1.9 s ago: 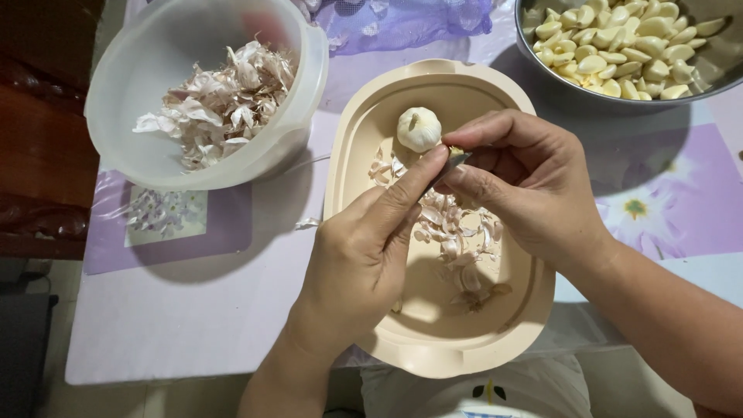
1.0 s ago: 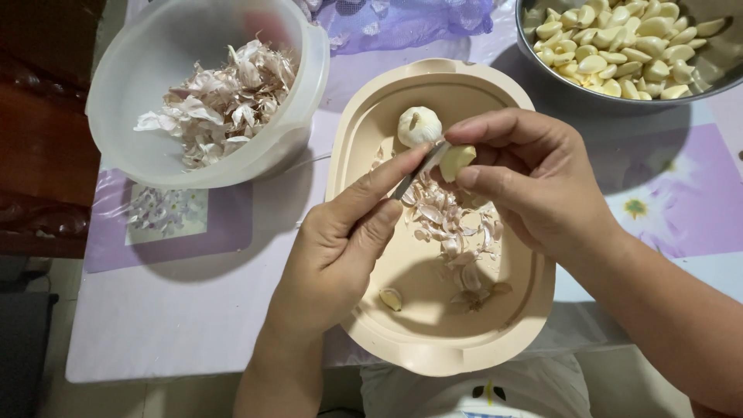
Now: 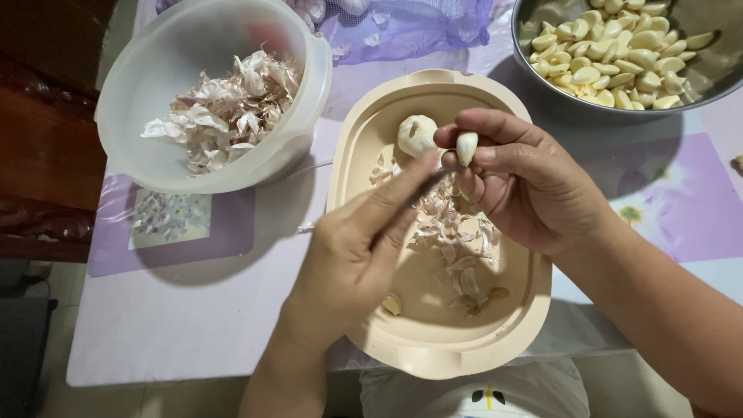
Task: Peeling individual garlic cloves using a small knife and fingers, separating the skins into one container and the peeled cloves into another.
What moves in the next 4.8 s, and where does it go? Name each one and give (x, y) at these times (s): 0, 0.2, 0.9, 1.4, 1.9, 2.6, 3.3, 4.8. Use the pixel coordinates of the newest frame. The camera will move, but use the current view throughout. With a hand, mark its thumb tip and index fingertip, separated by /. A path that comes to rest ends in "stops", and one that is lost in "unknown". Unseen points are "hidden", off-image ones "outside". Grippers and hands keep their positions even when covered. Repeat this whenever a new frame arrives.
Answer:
small knife with green handle: (416, 197) (423, 205) (434, 192) (421, 210) (443, 192) (410, 208) (380, 184) (375, 190)
plump garlic clove: (467, 147) (458, 155) (460, 160) (456, 165) (453, 163) (453, 161) (452, 171) hidden
left hand: (409, 223)/(423, 160) (423, 224)/(436, 164) (390, 234)/(433, 173) (423, 226)/(437, 167) (399, 241)/(439, 181) (412, 226)/(423, 162) (382, 206)/(391, 150) (388, 194)/(391, 145)
right hand: (477, 161)/(462, 122) (471, 166)/(451, 132) (469, 175)/(451, 142) (470, 182)/(447, 140) (467, 183)/(441, 141) (467, 184)/(442, 139) (470, 190)/(439, 134) (394, 319)/(375, 307)

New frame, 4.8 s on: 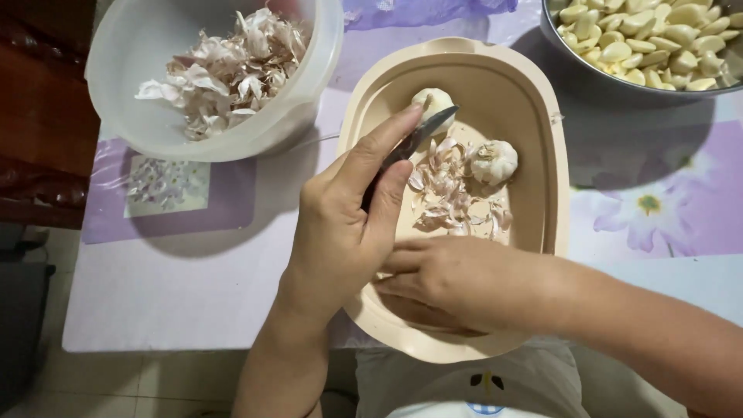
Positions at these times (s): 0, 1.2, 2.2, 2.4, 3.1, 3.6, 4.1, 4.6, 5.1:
small knife with green handle: (392, 163) (411, 178) (434, 174) (422, 180) (443, 179) (441, 166) (403, 165) (391, 150) (413, 166)
slim garlic clove: hidden (467, 124) (470, 128) (469, 129) (474, 127) (473, 127) (470, 159) (486, 124) hidden
left hand: (406, 167)/(414, 113) (422, 190)/(434, 131) (435, 192)/(450, 140) (437, 195)/(461, 143) (443, 192)/(453, 131) (433, 191)/(451, 136) (414, 180)/(427, 118) (394, 168)/(399, 106) (416, 179)/(434, 124)
right hand: (401, 301)/(381, 287) (480, 147)/(460, 108) (476, 155)/(455, 118) (478, 155)/(453, 118) (485, 153)/(466, 102) (481, 159)/(459, 115) (476, 165)/(446, 111) (491, 142)/(459, 105) outside

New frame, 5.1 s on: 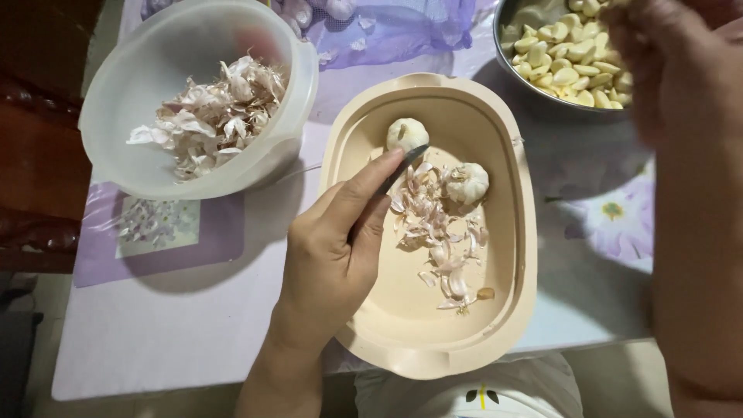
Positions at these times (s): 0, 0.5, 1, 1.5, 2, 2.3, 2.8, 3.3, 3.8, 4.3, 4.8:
small knife with green handle: (381, 192) (389, 189) (400, 198) (422, 196) (415, 198) (433, 171) (426, 175) (418, 179) (410, 183) (398, 195) (392, 193)
garlic bulb with loose papery skin: (467, 183) (468, 170) (470, 156) (472, 142) (458, 153) (454, 150) (443, 152) (423, 166) (434, 152) (432, 157) (427, 155)
left hand: (386, 203)/(395, 154) (393, 203)/(402, 157) (403, 212)/(418, 164) (399, 228)/(432, 171) (387, 230)/(423, 175) (389, 226)/(423, 165) (396, 219)/(416, 163) (375, 210)/(402, 140) (374, 225)/(414, 153) (367, 234)/(409, 159) (367, 227)/(410, 149)
right hand: outside (467, 200)/(445, 182) (463, 224)/(460, 199) (444, 178)/(440, 135) (436, 177)/(436, 143) (440, 186)/(427, 139) (433, 190)/(418, 142) (407, 197)/(405, 138) (431, 186)/(415, 132) (436, 190)/(414, 138) (417, 186)/(410, 132)

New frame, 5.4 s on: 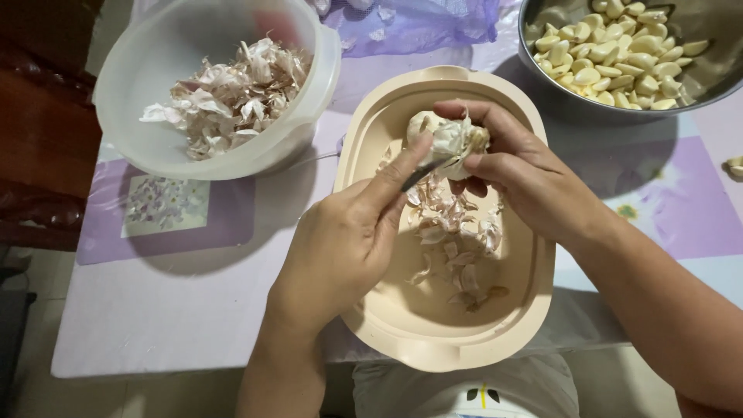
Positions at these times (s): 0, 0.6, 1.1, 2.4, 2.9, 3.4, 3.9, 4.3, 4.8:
small knife with green handle: (406, 186) (424, 176) hidden hidden (357, 229) (304, 273) (334, 265) (359, 259) (390, 250)
garlic bulb with loose papery skin: (457, 146) (458, 146) (463, 157) (461, 148) (473, 152) (432, 178) (430, 188) (445, 207) (428, 175)
left hand: (390, 208)/(424, 138) (396, 216)/(432, 145) (388, 219)/(438, 155) (386, 197)/(421, 137) (396, 212)/(412, 185) (420, 193)/(411, 141) (402, 184)/(406, 173) (425, 197)/(431, 169) (412, 188)/(409, 167)
right hand: (469, 161)/(434, 111) (459, 171)/(438, 111) (469, 169)/(442, 119) (481, 157)/(447, 122) (491, 142)/(447, 129) (438, 198)/(417, 150) (429, 223)/(414, 147) (439, 187)/(420, 146) (436, 206)/(417, 142)

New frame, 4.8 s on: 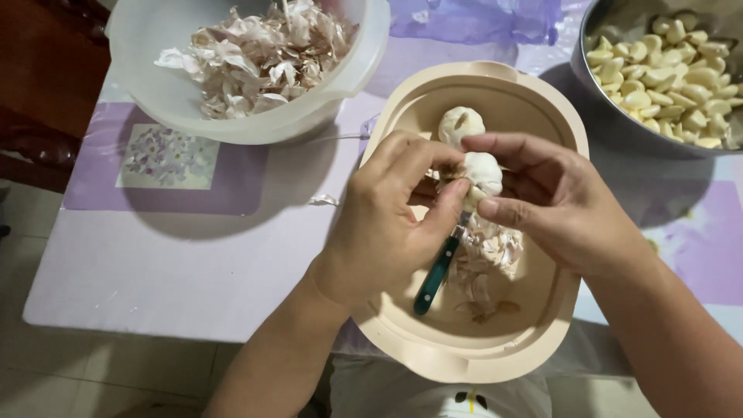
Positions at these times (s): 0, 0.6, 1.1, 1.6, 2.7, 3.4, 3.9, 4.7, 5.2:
garlic bulb with loose papery skin: (478, 176) (469, 182) (460, 188) (470, 179) (472, 175) (467, 168) (466, 177) (477, 192) (500, 137)
small cluster of garlic cloves: hidden hidden hidden hidden hidden hidden hidden (437, 157) (437, 175)
left hand: (461, 188)/(463, 165) (448, 188)/(451, 181) (427, 192)/(429, 192) (451, 183)/(442, 191) (439, 169)/(453, 149) (456, 191)/(461, 136) (452, 208)/(453, 131) (418, 174)/(454, 152) (427, 195)/(425, 175)
right hand: (480, 211)/(467, 138) (474, 197)/(454, 144) (466, 200)/(443, 152) (477, 191)/(453, 139) (489, 180)/(464, 142) (480, 191)/(470, 145) (462, 202)/(467, 167) (478, 187)/(460, 159) (508, 153)/(500, 107)

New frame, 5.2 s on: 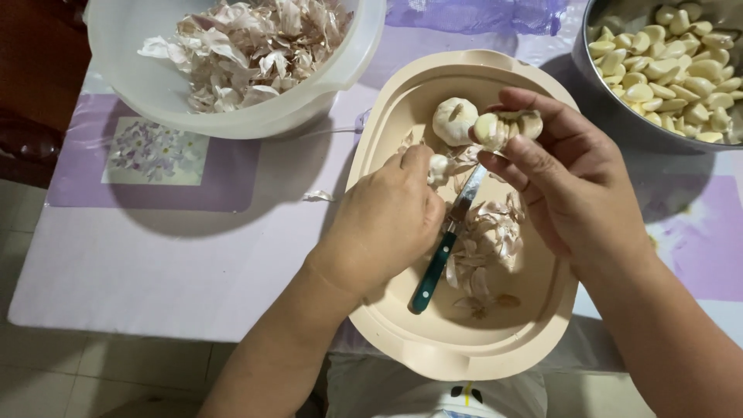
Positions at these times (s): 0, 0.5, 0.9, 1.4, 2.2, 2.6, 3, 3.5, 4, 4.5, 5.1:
garlic bulb with loose papery skin: (505, 129) (496, 140) (505, 143) (511, 158) (510, 160) (488, 165) (499, 149) (491, 152) (495, 148) (496, 161) (491, 170)
left hand: (427, 189)/(426, 169) (258, 15)/outside (473, 132)/(474, 78) (486, 175)/(517, 123) (486, 159)/(513, 124) (462, 137)/(497, 137) (446, 166)/(461, 163) (482, 170)/(490, 130) (476, 151)/(484, 133) (468, 159)/(481, 155) (458, 171)/(475, 156)
right hand: (513, 146)/(505, 98) (503, 164)/(497, 110) (518, 153)/(507, 115) (506, 153)/(492, 141) (509, 144)/(499, 145) (503, 157)/(494, 150) (513, 141)/(495, 125) (498, 155)/(488, 135) (494, 162)/(484, 140) (497, 160)/(489, 142) (494, 166)/(488, 144)

